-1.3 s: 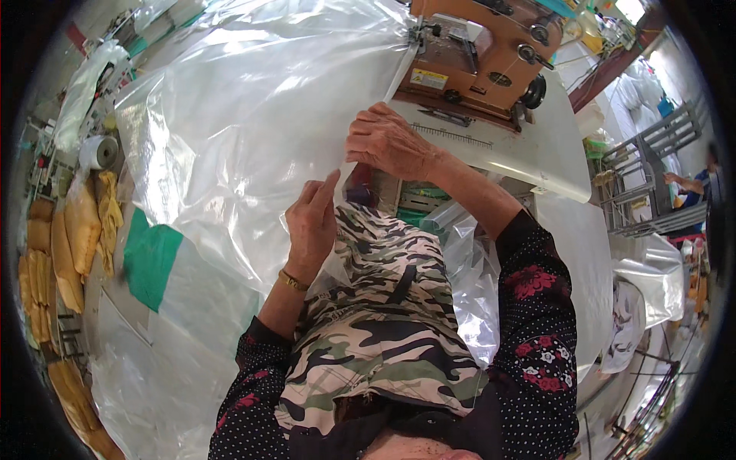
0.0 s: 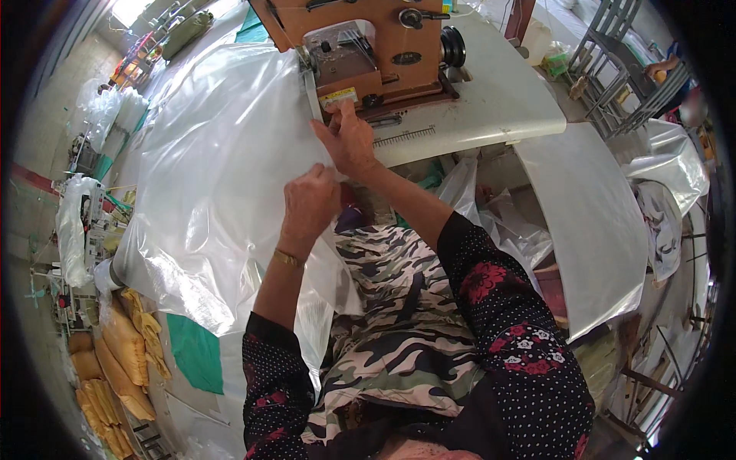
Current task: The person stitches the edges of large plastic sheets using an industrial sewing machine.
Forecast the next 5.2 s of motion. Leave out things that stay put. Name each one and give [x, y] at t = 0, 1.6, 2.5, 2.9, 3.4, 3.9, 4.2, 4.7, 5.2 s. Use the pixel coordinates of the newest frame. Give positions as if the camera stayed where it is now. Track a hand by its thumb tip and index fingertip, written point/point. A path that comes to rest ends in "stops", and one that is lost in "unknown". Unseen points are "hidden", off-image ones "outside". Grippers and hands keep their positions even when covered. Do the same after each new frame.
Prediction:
large translucent plastic sheet: [230, 184] [242, 238] [240, 258] [239, 266] [237, 267] [234, 254] [224, 245] [224, 227] [243, 265]
left hand: [330, 182]/[329, 178] [280, 224]/[270, 201] [342, 278]/[341, 269] [336, 288]/[337, 283] [328, 289]/[335, 279] [319, 292]/[321, 286] [282, 291]/[281, 286] [321, 285]/[318, 281] [329, 272]/[331, 272]
right hand: [313, 127]/[331, 112] [360, 268]/[363, 289] [351, 302]/[356, 302] [346, 316]/[353, 313] [341, 321]/[345, 317] [330, 319]/[331, 309] [297, 259]/[306, 234] [270, 297]/[250, 274] [336, 252]/[323, 254]

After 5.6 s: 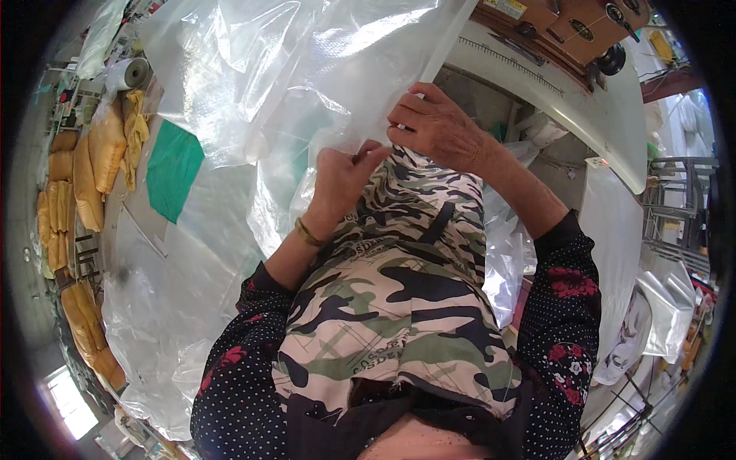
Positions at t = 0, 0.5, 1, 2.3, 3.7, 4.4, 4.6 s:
large translucent plastic sheet: [299, 86] [296, 60] [314, 19] outside outside stops
left hand: [385, 156]/[381, 152] [376, 149]/[380, 123] [370, 133]/[382, 106] [398, 102]/[413, 89] outside [464, 3]/[453, 9] outside
right hand: [409, 138]/[399, 135] [397, 137]/[394, 130] [406, 99]/[426, 84] outside/[462, 3] outside [476, 3]/outside [476, 2]/outside

